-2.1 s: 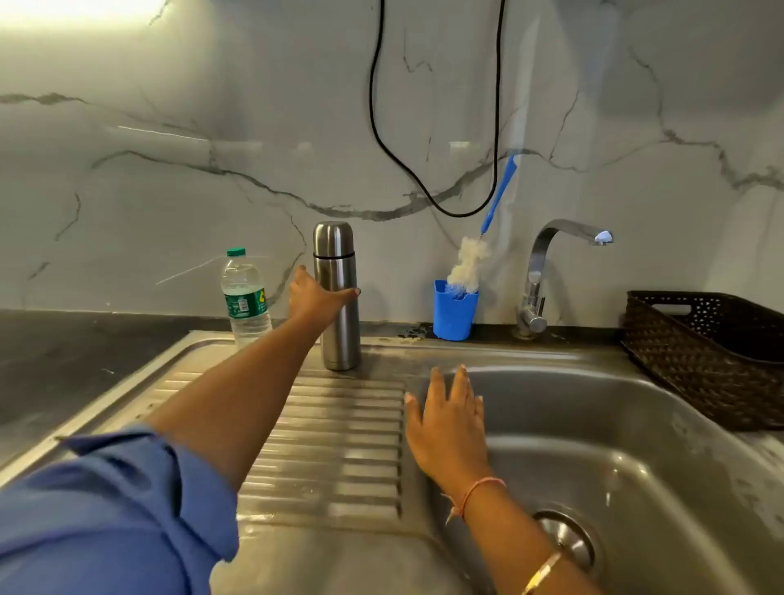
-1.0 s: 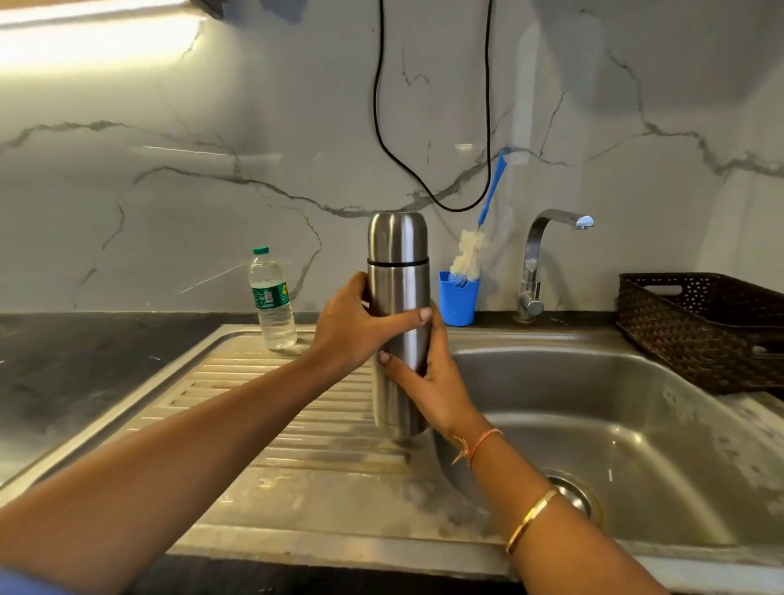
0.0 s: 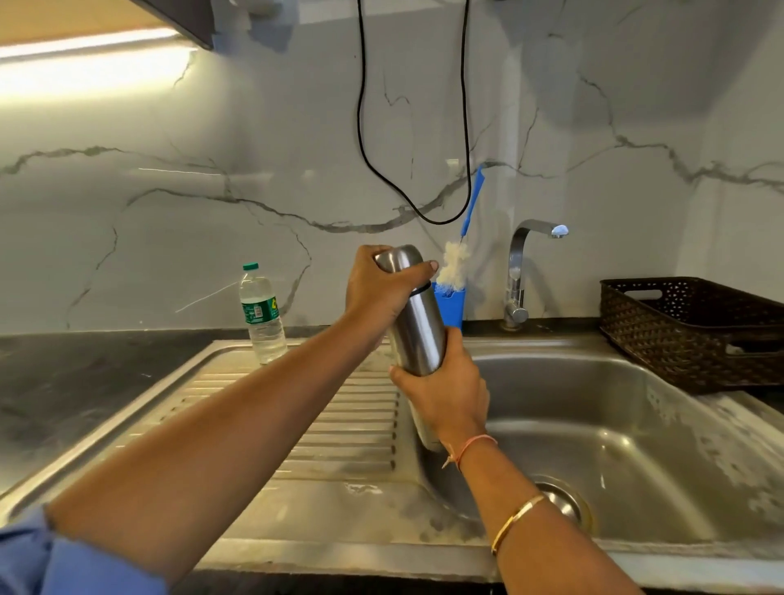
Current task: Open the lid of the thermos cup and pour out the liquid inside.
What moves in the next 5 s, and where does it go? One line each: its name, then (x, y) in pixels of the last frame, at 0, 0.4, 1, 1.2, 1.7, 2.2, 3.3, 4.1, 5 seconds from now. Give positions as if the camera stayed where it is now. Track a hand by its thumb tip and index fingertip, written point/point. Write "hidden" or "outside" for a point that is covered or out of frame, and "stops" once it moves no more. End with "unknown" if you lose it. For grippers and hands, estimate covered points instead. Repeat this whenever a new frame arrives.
stainless steel thermos body: (423, 366) (434, 368) (444, 367) (429, 373) (431, 375) (450, 372) (447, 378) (441, 377) (458, 367)
stainless steel cup lid: (403, 266) (434, 262) (446, 264) (429, 268) (431, 268) (374, 251) (339, 365) hidden (310, 366)
black screw stopper: hidden hidden hidden hidden hidden (449, 271) (442, 281) (436, 281) (432, 278)
left hand: (437, 258)/(396, 247) (447, 288)/(412, 225) (458, 274)/(423, 232) (461, 286)/(402, 226) (445, 274)/(417, 238) (378, 226)/(371, 244) (353, 372)/(332, 344) (352, 317)/(330, 293) (457, 261)/(431, 255)
right hand: (389, 364)/(431, 331) (398, 361)/(438, 328) (411, 356)/(457, 329) (398, 361)/(442, 332) (399, 362)/(442, 335) (419, 361)/(463, 346) (416, 368)/(457, 350) (412, 370)/(452, 345) (423, 367)/(468, 341)

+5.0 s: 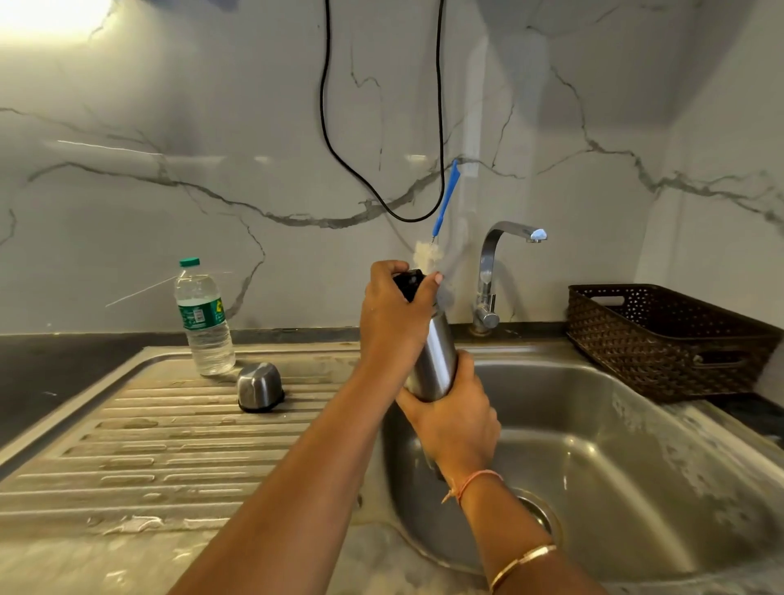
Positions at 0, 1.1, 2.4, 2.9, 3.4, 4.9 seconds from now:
stainless steel thermos body: (432, 383) (431, 384) (425, 387) (424, 387) (446, 379) (457, 383)
black screw stopper: (408, 285) (409, 282) (400, 285) (396, 279) (370, 275) (231, 419)
left hand: (437, 267)/(406, 258) (434, 284)/(392, 255) (442, 283)/(369, 257) (420, 271)/(388, 261) (372, 253)/(348, 268) (247, 442)/(240, 391)
right hand: (395, 384)/(444, 355) (397, 384)/(447, 348) (390, 385)/(440, 352) (387, 387)/(437, 353) (413, 380)/(460, 360) (420, 382)/(469, 366)

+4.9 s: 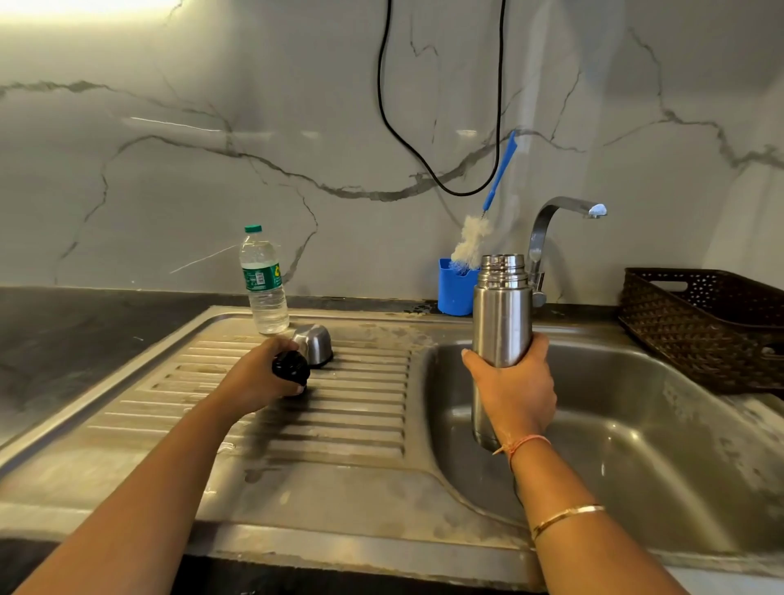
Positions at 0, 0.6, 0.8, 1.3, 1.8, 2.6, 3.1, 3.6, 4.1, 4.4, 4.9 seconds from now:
stainless steel thermos body: (501, 353) (499, 355) (499, 354) (515, 349) (540, 371) (528, 384) (534, 392) (540, 399) (545, 404) (540, 403) (535, 408)
left hand: (302, 392)/(296, 347) (304, 383)/(288, 332) (313, 347)/(295, 314) (423, 358)/(418, 335) (421, 372)/(418, 349) (420, 373)/(419, 355) (414, 376)/(414, 359) (422, 388)/(420, 365) (421, 393)/(419, 368) (420, 391)/(418, 369) (401, 393)/(414, 369)
right hand: (465, 350)/(515, 338) (462, 350)/(513, 339) (461, 349)/(514, 337) (476, 353)/(523, 327) (506, 382)/(546, 349) (504, 400)/(533, 357) (510, 409)/(536, 368) (517, 417)/(540, 374) (520, 420)/(542, 377) (518, 421)/(538, 378) (514, 426)/(533, 382)

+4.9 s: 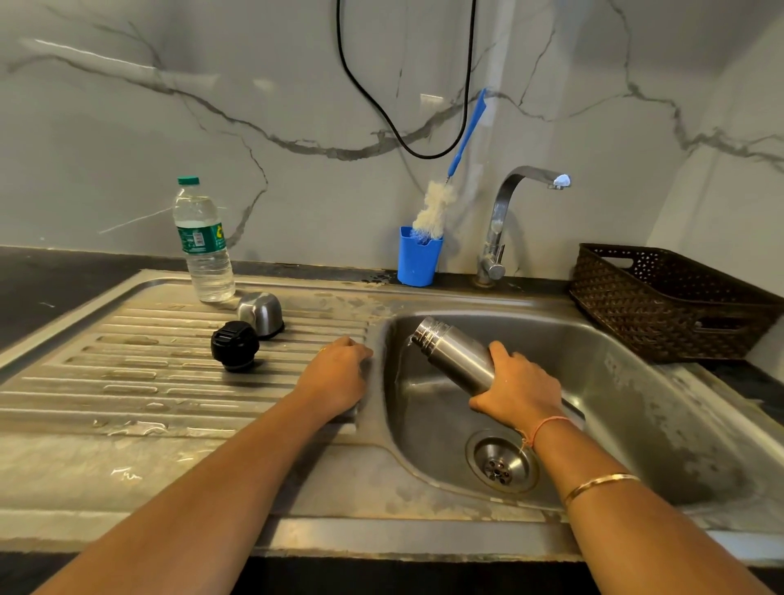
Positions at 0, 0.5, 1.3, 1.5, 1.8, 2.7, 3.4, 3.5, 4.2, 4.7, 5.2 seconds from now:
left hand: (357, 365)/(371, 341) (352, 368)/(370, 349) (349, 369)/(370, 348) (350, 368)/(372, 350) (348, 370)/(372, 352) (355, 364)/(350, 349) stops

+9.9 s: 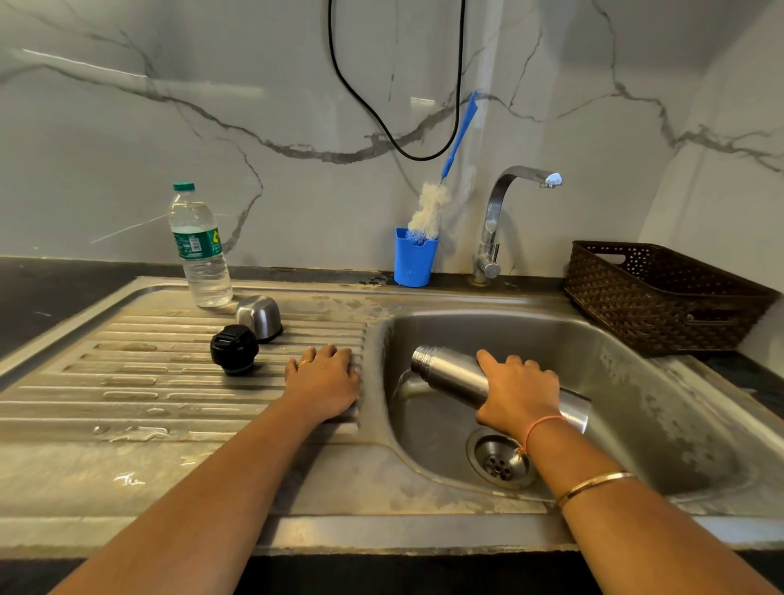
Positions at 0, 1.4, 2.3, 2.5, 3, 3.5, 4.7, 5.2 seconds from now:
stainless steel thermos body: (496, 386) (490, 392) (494, 341) (486, 338) (489, 308) (497, 353) (463, 355) (436, 324)
right hand: (481, 402)/(480, 351) (479, 407)/(466, 354) (490, 358)/(449, 320) (482, 353)/(442, 315) (477, 322)/(451, 285) (488, 372)/(460, 332) (436, 371)/(459, 324) (400, 321)/(441, 294)

